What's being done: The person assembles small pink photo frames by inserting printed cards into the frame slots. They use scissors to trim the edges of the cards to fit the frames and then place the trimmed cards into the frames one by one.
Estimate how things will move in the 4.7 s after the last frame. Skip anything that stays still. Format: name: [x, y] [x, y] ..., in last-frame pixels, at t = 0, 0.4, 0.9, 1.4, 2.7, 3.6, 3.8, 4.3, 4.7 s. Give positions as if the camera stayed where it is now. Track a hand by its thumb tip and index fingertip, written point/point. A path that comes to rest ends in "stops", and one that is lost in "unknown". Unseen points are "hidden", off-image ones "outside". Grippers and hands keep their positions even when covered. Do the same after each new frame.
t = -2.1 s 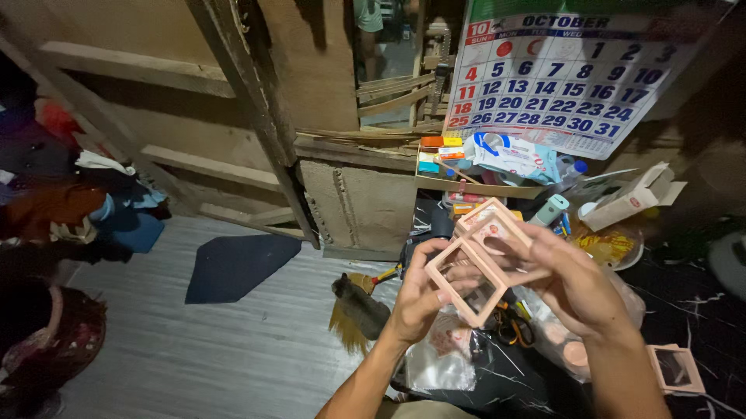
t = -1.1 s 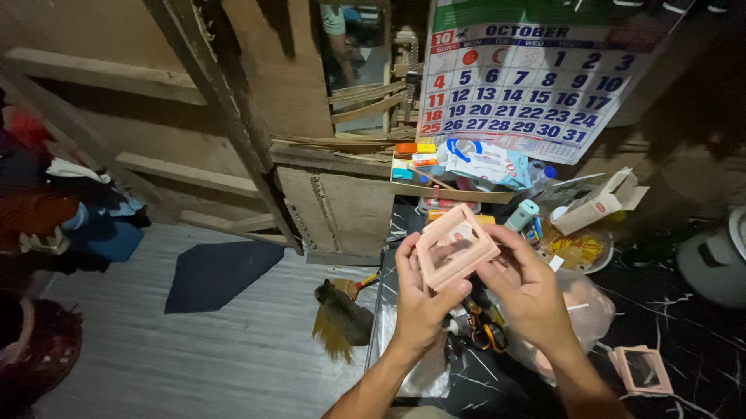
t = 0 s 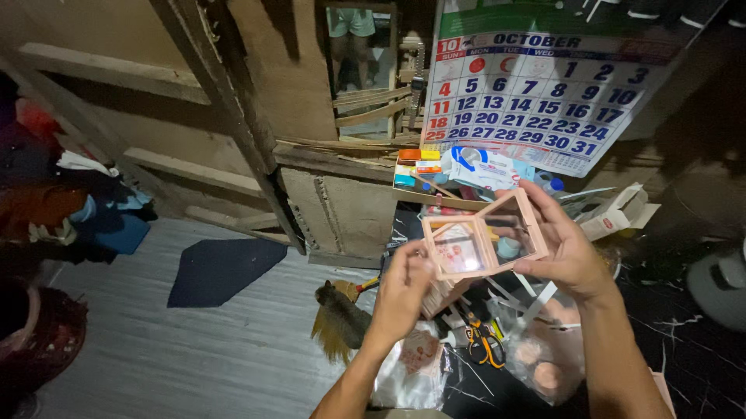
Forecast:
pink floral printed card: hidden hidden hidden hidden [418, 349] [432, 316] [435, 279] [454, 255] [461, 254]
left hand: [430, 263]/[427, 243] [467, 292]/[421, 227] [466, 290]/[419, 231] [442, 293]/[396, 239] [407, 350]/[401, 325] [397, 322]/[402, 305] [404, 289]/[410, 274] [421, 252]/[427, 240] [429, 251]/[431, 239]
right hand: [517, 271]/[519, 183] [519, 253]/[499, 183] [506, 247]/[483, 189] [562, 253]/[530, 201] [428, 342]/[430, 340] [465, 322]/[470, 310] [480, 297]/[484, 285] [487, 285]/[493, 268] [476, 277]/[488, 258]

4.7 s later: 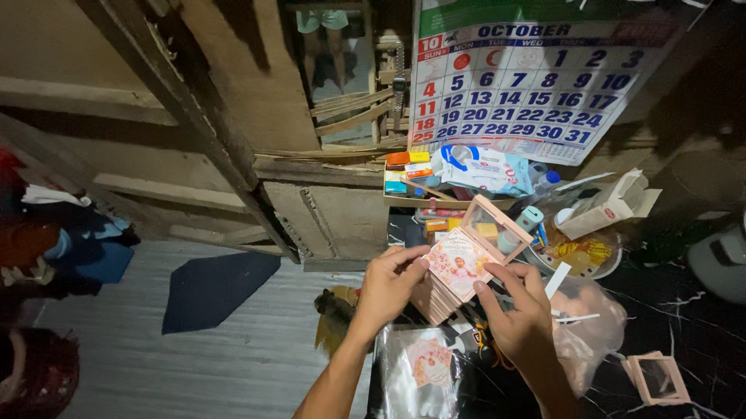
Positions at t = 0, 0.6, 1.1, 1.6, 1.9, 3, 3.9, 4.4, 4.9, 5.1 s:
pink floral printed card: [459, 264] [460, 263] [459, 264] [457, 262] [457, 263] [458, 257] [450, 269] [431, 249] [455, 251] [461, 256]
orange and black scissors: [485, 338] [485, 338] [485, 338] [485, 338] [485, 338] [485, 337] [494, 335] [530, 332] [576, 280] [570, 295]
left hand: [426, 264]/[427, 250] [426, 264]/[424, 251] [423, 264]/[422, 254] [423, 262]/[420, 252] [416, 255]/[412, 260] [438, 263]/[429, 276] [434, 279]/[435, 280] [417, 264]/[383, 234] [442, 268]/[443, 262] [447, 270]/[450, 268]
right hand: [478, 288]/[489, 266] [491, 275]/[502, 256] [487, 269]/[495, 254] [494, 263]/[498, 249] [509, 271]/[513, 250] [484, 336]/[499, 322] [492, 344]/[506, 346] [554, 343]/[551, 341] [567, 310]/[550, 285] [569, 325]/[545, 290]

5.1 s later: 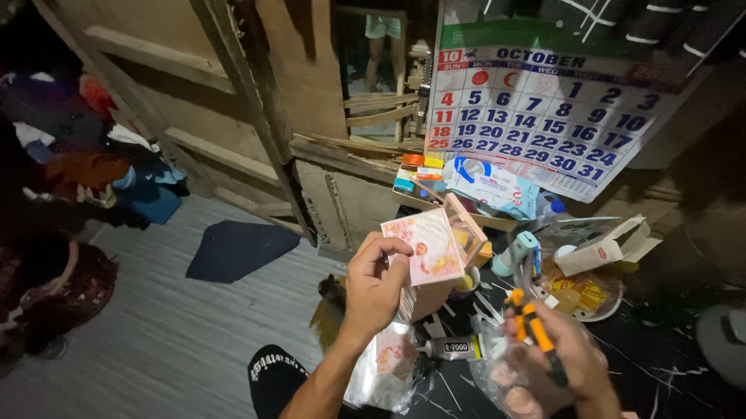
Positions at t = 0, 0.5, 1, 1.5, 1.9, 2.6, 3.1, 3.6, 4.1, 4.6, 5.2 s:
pink floral printed card: [422, 247] [420, 242] [398, 243] [421, 252] [424, 250] [425, 255] [408, 255] stops
orange and black scissors: [525, 312] [470, 310] [480, 300] [504, 302] [495, 303] [471, 314] [460, 314] [459, 312] stops
left hand: [406, 256]/[410, 255] [422, 257]/[386, 214] [404, 246]/[380, 213] [422, 257]/[410, 244] [426, 253]/[413, 238] [425, 262]/[418, 246] [414, 265]/[410, 246] stops
right hand: [521, 343]/[511, 309] [478, 355]/[454, 312] [485, 339]/[464, 308] [508, 346]/[479, 307] [500, 344]/[478, 310] [470, 356]/[460, 316] [461, 361]/[449, 328] [458, 357]/[450, 323] [453, 353]/[451, 328] stops

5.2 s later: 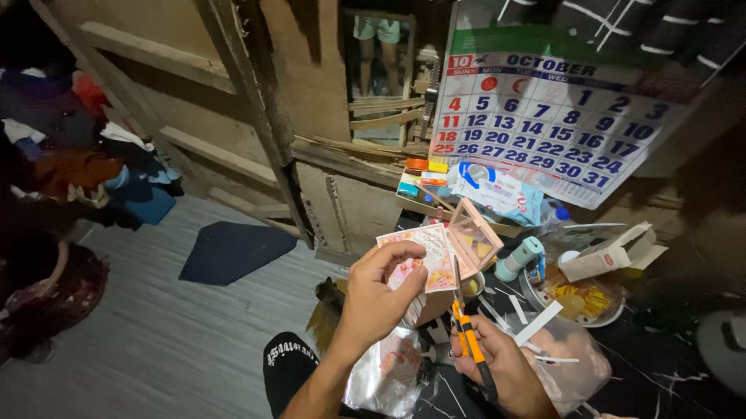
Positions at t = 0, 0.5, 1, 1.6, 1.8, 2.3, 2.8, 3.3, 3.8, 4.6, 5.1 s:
pink floral printed card: [417, 260] [415, 261] [418, 261] [416, 261] [416, 261] [416, 261] [419, 269] [425, 278] [424, 276] [419, 266] [439, 290]
orange and black scissors: [462, 318] [460, 315] [463, 312] [461, 310] [461, 310] [461, 310] [461, 313] [462, 313] [463, 311] [474, 294] [500, 289]
left hand: [423, 271]/[419, 251] [426, 277]/[419, 252] [427, 277]/[420, 252] [426, 277]/[418, 253] [426, 278]/[419, 253] [426, 278]/[419, 253] [429, 284]/[421, 258] [434, 294]/[428, 267] [433, 292]/[427, 265] [425, 284]/[388, 239] [427, 298]/[421, 261]
right hand: [457, 363]/[454, 338] [458, 359]/[453, 340] [454, 348]/[454, 344] [458, 345]/[455, 342] [455, 348]/[453, 343] [455, 347]/[454, 343] [454, 351]/[452, 343] [449, 335]/[448, 334] [450, 335]/[449, 334] [459, 330]/[458, 325] [482, 321]/[477, 303]

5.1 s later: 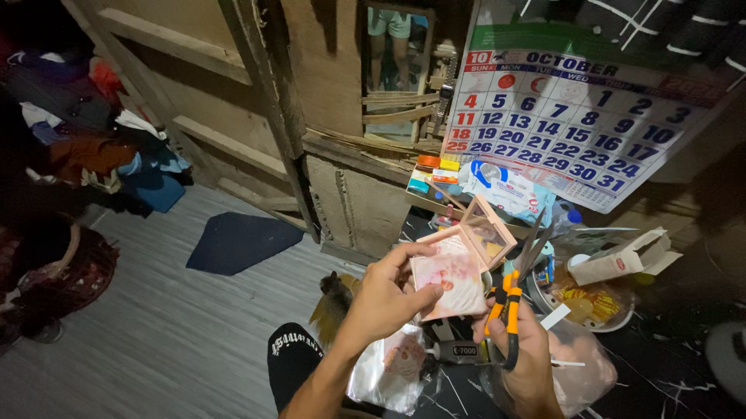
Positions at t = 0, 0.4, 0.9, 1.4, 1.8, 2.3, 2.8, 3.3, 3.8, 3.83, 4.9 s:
pink floral printed card: [449, 285] [446, 316] [467, 294] [425, 251] [420, 255] [414, 253] [411, 251] stops
orange and black scissors: [511, 287] [513, 294] [546, 296] [478, 310] [460, 315] [458, 314] [456, 314] [456, 313] stops
left hand: [437, 292]/[432, 255] [442, 303]/[433, 273] [450, 293]/[448, 291] [442, 279]/[412, 237] [444, 281]/[420, 243] [442, 277]/[415, 244] stops
right hand: [491, 319]/[486, 300] [479, 324]/[482, 310] [496, 314]/[503, 301] [462, 357]/[459, 318] [441, 358]/[445, 330] [441, 358]/[444, 334] [442, 357]/[443, 330] [441, 351]/[442, 333] [442, 347]/[444, 333] [442, 347]/[444, 333] [447, 339]/[445, 335]

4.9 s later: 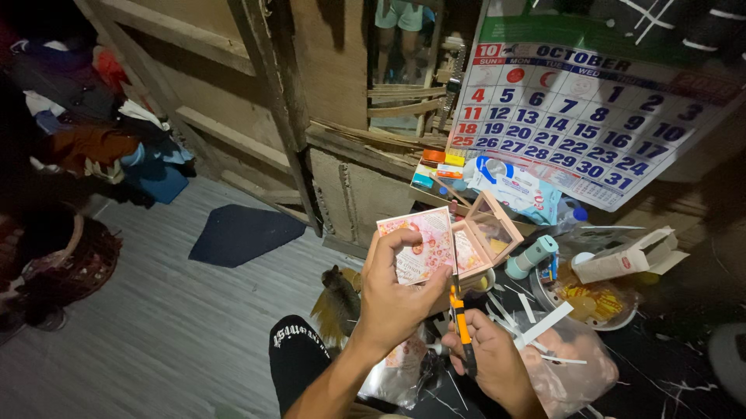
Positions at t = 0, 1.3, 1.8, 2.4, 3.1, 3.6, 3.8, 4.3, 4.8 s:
pink floral printed card: [415, 246] [431, 258] [437, 268] [425, 247] [415, 259] [412, 247] [416, 247] [439, 258] [447, 251]
orange and black scissors: [458, 304] [466, 304] [473, 304] [559, 281] [486, 340] [475, 346] stops
left hand: [445, 268]/[417, 237] [456, 283]/[429, 249] [461, 296]/[436, 257] [413, 260]/[417, 240] [405, 261]/[399, 230] [400, 261]/[399, 245] [405, 265]/[405, 248] [428, 278]/[427, 270] [406, 263]/[417, 265]
right hand: [451, 334]/[449, 330] [450, 335]/[451, 325] [453, 328]/[454, 323] [520, 296]/[515, 298] [480, 360]/[494, 367] [474, 366]/[487, 368] [472, 346]/[482, 350] [464, 295]/[459, 291] [470, 281]/[467, 281]

